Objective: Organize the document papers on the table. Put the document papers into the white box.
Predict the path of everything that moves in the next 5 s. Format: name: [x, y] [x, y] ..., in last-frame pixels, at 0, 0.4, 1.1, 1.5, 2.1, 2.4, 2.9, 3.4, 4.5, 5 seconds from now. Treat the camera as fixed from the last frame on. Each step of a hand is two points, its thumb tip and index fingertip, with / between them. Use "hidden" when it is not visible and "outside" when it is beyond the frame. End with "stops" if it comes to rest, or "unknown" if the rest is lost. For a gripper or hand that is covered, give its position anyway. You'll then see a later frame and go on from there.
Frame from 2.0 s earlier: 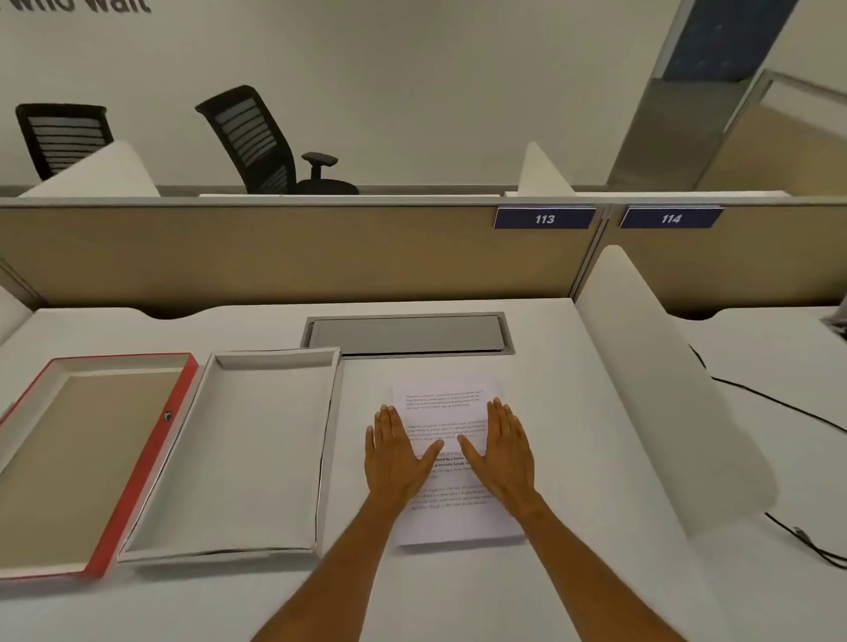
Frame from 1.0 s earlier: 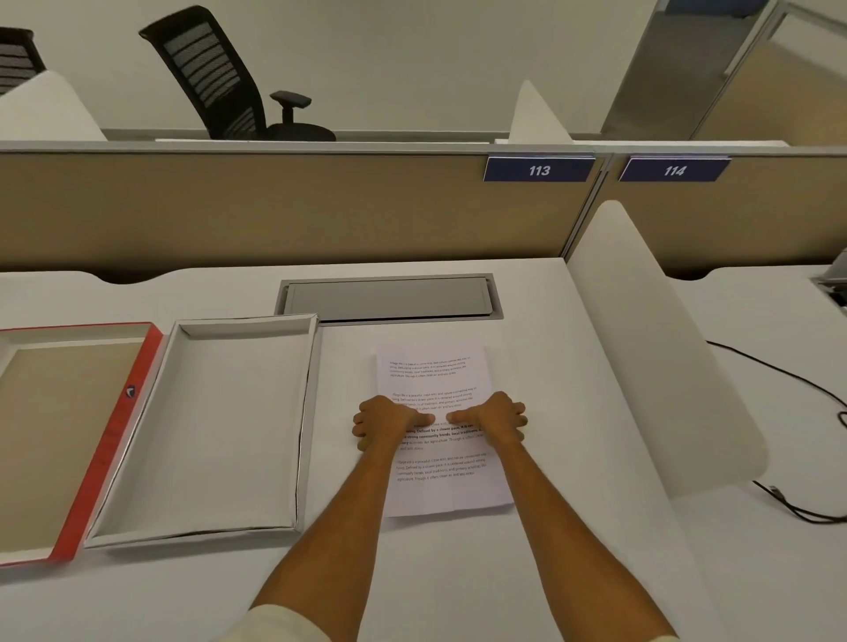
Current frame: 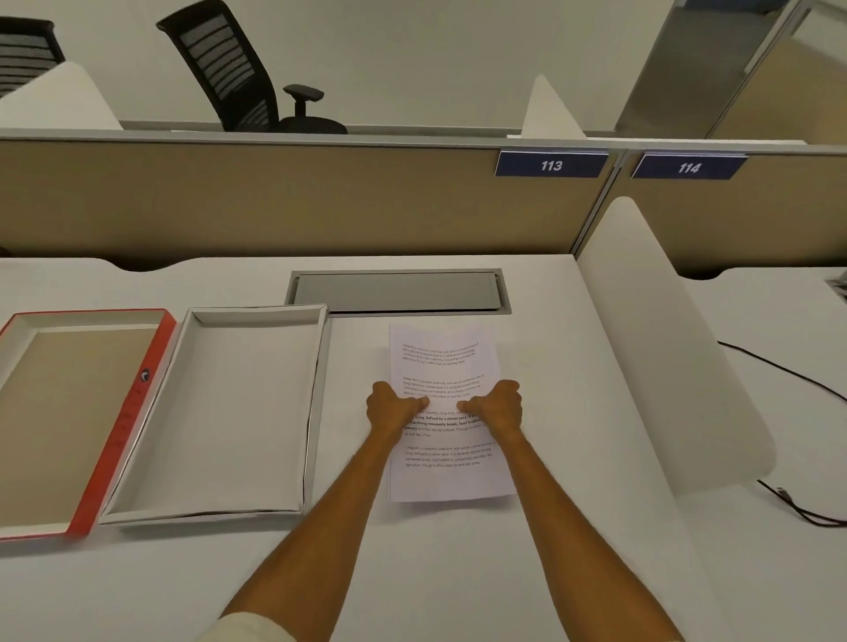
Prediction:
stack of printed papers: [447, 413] [462, 349] [467, 372] [464, 371] [446, 363] [393, 379] [273, 397] [223, 404] stops
left hand: [430, 400]/[402, 396] [434, 355]/[402, 347] [436, 380]/[404, 361] [432, 383]/[398, 355] [415, 350]/[391, 335] [366, 362]/[351, 351] [242, 381]/[233, 371] [192, 394]/[190, 382] [193, 403]/[190, 388] [198, 409]/[179, 398]
right hand: [454, 406]/[495, 395] [475, 352]/[518, 342] [479, 380]/[526, 360] [474, 386]/[522, 362] [467, 357]/[505, 352] [421, 365]/[451, 362] [299, 381]/[335, 373] [262, 397]/[278, 387] [270, 403]/[279, 393] [261, 419]/[283, 392]

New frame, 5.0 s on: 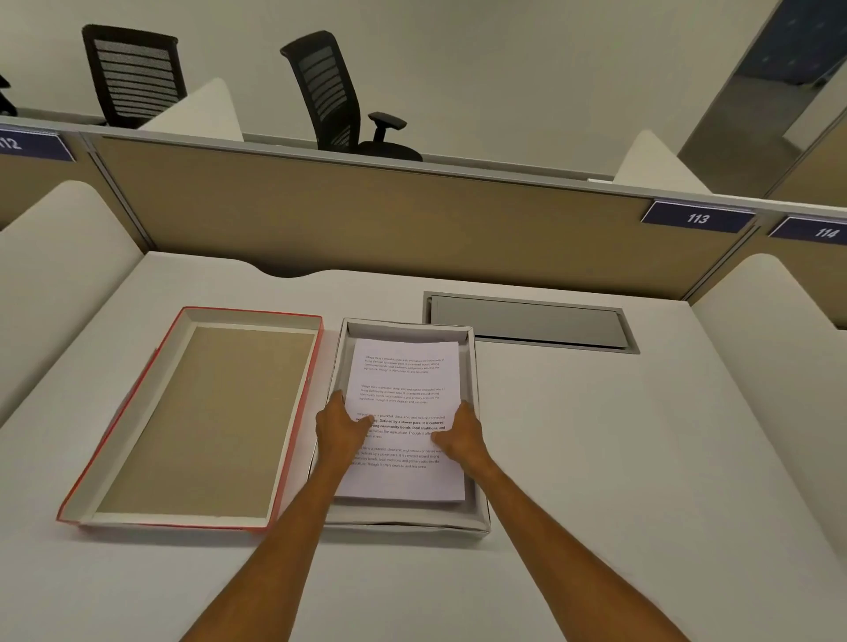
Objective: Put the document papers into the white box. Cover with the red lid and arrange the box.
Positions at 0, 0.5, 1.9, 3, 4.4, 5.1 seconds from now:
red box lid: [212, 414] [212, 414] [212, 414] [218, 422] [271, 380] [298, 361]
left hand: [377, 418]/[354, 406] [384, 418]/[353, 399] [418, 477]/[409, 462] [133, 434]/[120, 406] [241, 395]/[187, 365] [236, 391]/[270, 410]
right hand: [434, 434]/[449, 410] [434, 435]/[452, 413] [423, 339]/[412, 341] [286, 416]/[303, 389] [218, 338]/[234, 328] [334, 341]/[322, 338]

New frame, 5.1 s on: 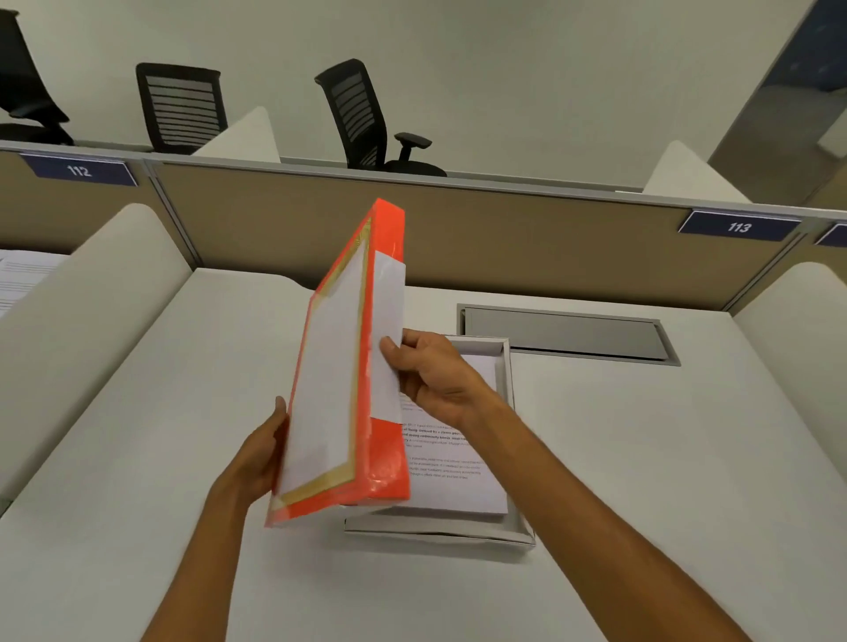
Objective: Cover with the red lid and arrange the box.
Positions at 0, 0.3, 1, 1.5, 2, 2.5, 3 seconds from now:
red box lid: [340, 371] [408, 394] [452, 424] [449, 427] stops
left hand: [287, 399]/[317, 418] [324, 394]/[336, 385] [376, 412]/[365, 388] [374, 416]/[362, 393] [373, 417]/[362, 398] [424, 401]/[400, 365] [422, 410]/[399, 377]
right hand: [388, 349]/[375, 347] [487, 369]/[478, 380] [530, 421]/[530, 417] [524, 422]/[521, 422] [521, 423]/[518, 423] [474, 412]/[503, 378] [471, 422]/[499, 387]

